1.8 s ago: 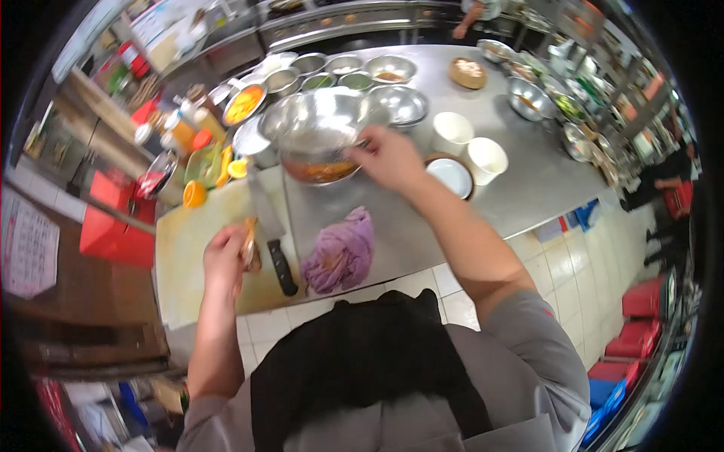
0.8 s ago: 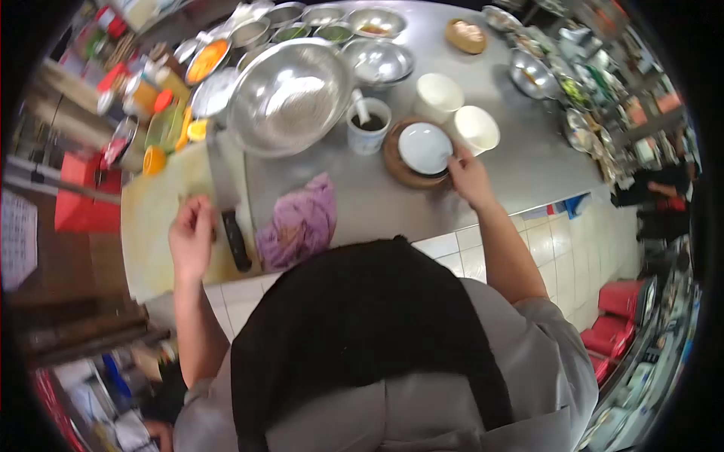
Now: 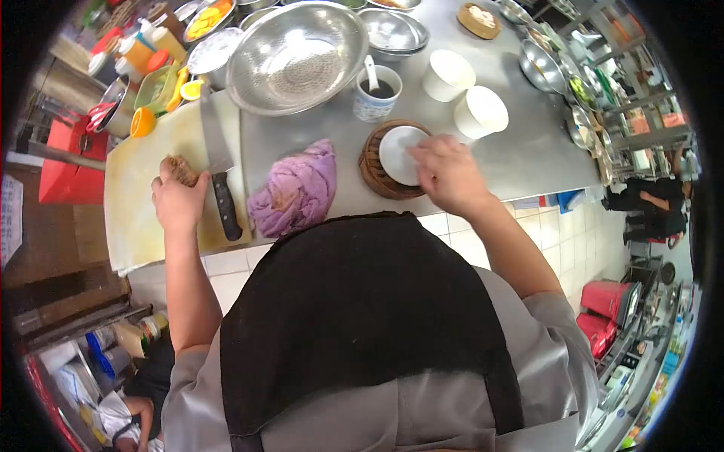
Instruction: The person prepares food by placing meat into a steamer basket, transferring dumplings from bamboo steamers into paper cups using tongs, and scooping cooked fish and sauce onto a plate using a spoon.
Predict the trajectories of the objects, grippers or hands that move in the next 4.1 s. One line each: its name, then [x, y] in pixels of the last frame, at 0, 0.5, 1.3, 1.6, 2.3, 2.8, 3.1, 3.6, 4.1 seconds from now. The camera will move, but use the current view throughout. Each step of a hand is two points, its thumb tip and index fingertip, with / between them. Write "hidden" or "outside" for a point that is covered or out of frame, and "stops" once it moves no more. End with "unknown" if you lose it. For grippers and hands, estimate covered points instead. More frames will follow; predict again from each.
marinated meat portion: [181, 172] [170, 174] [206, 182] [395, 155] [432, 161] [435, 165] [437, 170] [430, 165] [421, 155]
clear plastic wrapper: [181, 172] [170, 174] [206, 176] [402, 148] [434, 156] [439, 160] [443, 163] [431, 157] [405, 145]
left hand: [204, 175]/[164, 158] [185, 178]/[158, 163] [180, 156]/[200, 142] [404, 144]/[403, 121] [421, 157]/[415, 134] [432, 161]/[424, 142] [431, 162]/[423, 144] [399, 121]/[395, 124] [382, 180]/[361, 174]
right hand: [421, 171]/[413, 151] [394, 188]/[389, 165] [448, 156]/[450, 138] [460, 165]/[460, 148] [445, 145]/[443, 139] [447, 149]/[444, 144] [445, 145]/[437, 143] [424, 125]/[417, 119] [440, 123]/[435, 108]

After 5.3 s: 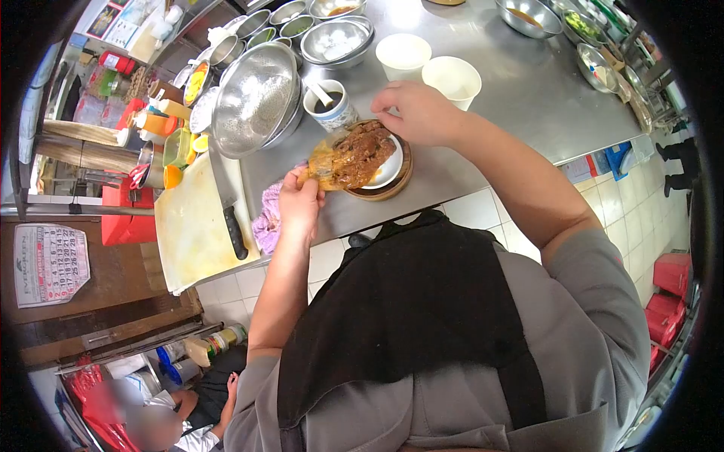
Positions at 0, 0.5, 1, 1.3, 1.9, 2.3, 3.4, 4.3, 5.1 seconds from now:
steel colander: [256, 99] [256, 99] [245, 102] [220, 74] [254, 104] stops
clear plastic wrapper: [335, 162] [286, 158] [191, 195] [216, 146] hidden hidden hidden hidden hidden
purple cloth: [269, 218] [269, 218] [269, 218] [269, 218] [269, 218] [269, 218] [269, 218] [269, 218] [297, 202]
left hand: [313, 180]/[314, 167] [266, 186]/[271, 163] [186, 224]/[186, 209] [205, 167]/[215, 157] [330, 189]/[322, 185] [329, 185]/[326, 183] [329, 177]/[321, 164] [343, 191]/[325, 176] [285, 206]/[275, 203]
right hand: [385, 115]/[382, 112] [357, 105]/[352, 101] [275, 110]/[271, 106] [241, 89]/[236, 86] [391, 126]/[389, 122] [396, 152]/[393, 142] [392, 133]/[384, 130] [417, 151]/[418, 143] [365, 137]/[363, 130]

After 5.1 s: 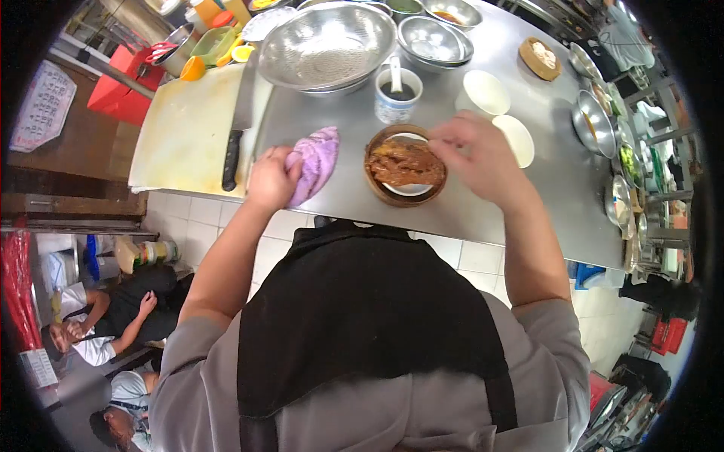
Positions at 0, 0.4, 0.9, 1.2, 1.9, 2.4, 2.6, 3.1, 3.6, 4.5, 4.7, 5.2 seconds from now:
purple cloth: [311, 163] [284, 171] [297, 166] stops
small orange spoon: hidden hidden hidden hidden hidden [372, 3] [371, 2] outside [421, 143] hidden hidden hidden
left hand: [299, 161]/[290, 152] [257, 146]/[248, 121] [195, 122]/[182, 111] stops
right hand: [433, 152]/[434, 144] [305, 172]/[306, 157] [319, 7]/[324, 10] [373, 5]/[377, 6] [368, 16]/[373, 19] [375, 1]/[381, 3] [374, 1]/[380, 2] outside [433, 156]/[434, 150] [347, 12]/[349, 11] outside/[329, 1] [334, 8]/[338, 5]

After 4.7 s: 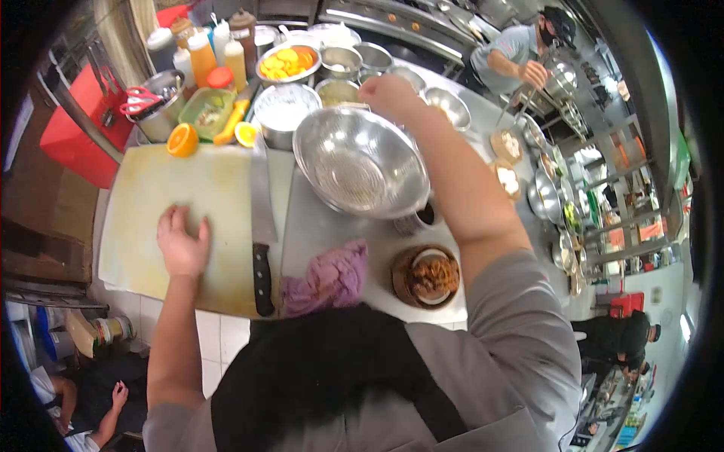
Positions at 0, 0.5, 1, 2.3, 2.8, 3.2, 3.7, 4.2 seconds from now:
marinated meat portion: [434, 277] [434, 277] [434, 277] [434, 277] [434, 277] [434, 277] [434, 277] [443, 294]
bamboo steamer basket: [425, 277] [425, 277] [425, 277] [425, 277] [425, 277] [425, 277] [425, 277] [435, 293]
small white plate: [432, 278] [432, 278] [432, 278] [432, 278] [432, 278] [432, 278] [432, 278] [440, 295]
cream plastic spoon: [352, 105] [342, 99] [339, 98] [452, 275] [459, 107] hidden hidden hidden
right hand: [362, 98]/[366, 101] [354, 100]/[355, 94] [359, 98]/[359, 97] [480, 292]/[481, 285] [498, 133]/[494, 120] unknown

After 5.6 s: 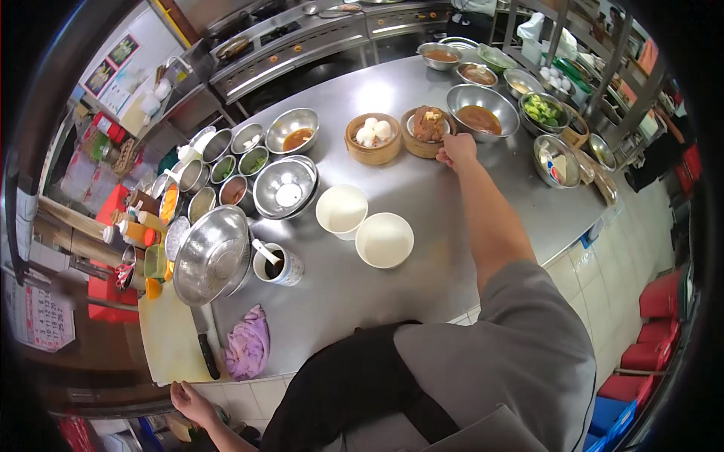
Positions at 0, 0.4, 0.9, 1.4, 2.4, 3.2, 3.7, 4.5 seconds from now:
marinated meat portion: [428, 124] [412, 106] stops
bamboo steamer basket: [428, 132] [413, 113] stops
small white plate: [428, 127] [412, 107] stops
purple cloth: [248, 344] [249, 344] [254, 340] [263, 332] [266, 328] [240, 343] stops
metal tongs: hidden hidden hidden [81, 291] [84, 259] [151, 364] [145, 377] [203, 443]
left hand: [181, 383]/[173, 382] [226, 368]/[216, 361] [220, 358]/[211, 349] [130, 313]/[127, 310] [97, 251]/[99, 249] [191, 353]/[192, 344] [196, 368]/[194, 358] [192, 387]/[181, 376]
right hand: [445, 136]/[448, 139] [427, 131]/[422, 136] [278, 355]/[279, 351] [233, 342]/[233, 334] [236, 345]/[239, 334] [197, 356]/[206, 351] [195, 363]/[199, 365] [262, 431]/[259, 410]

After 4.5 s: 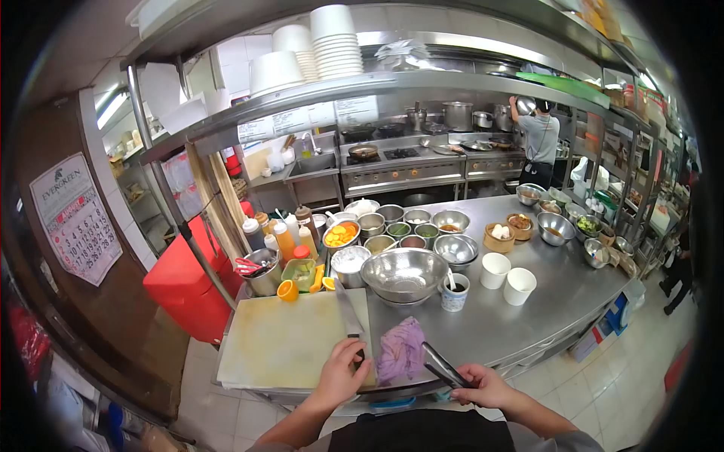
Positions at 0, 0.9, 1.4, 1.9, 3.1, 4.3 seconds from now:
metal tongs: [447, 370] hidden hidden hidden [569, 288] [579, 185]
left hand: [369, 362]/[365, 346] [462, 399]/[458, 392] unknown
right hand: [454, 397]/[451, 378] [547, 416]/[548, 416] unknown

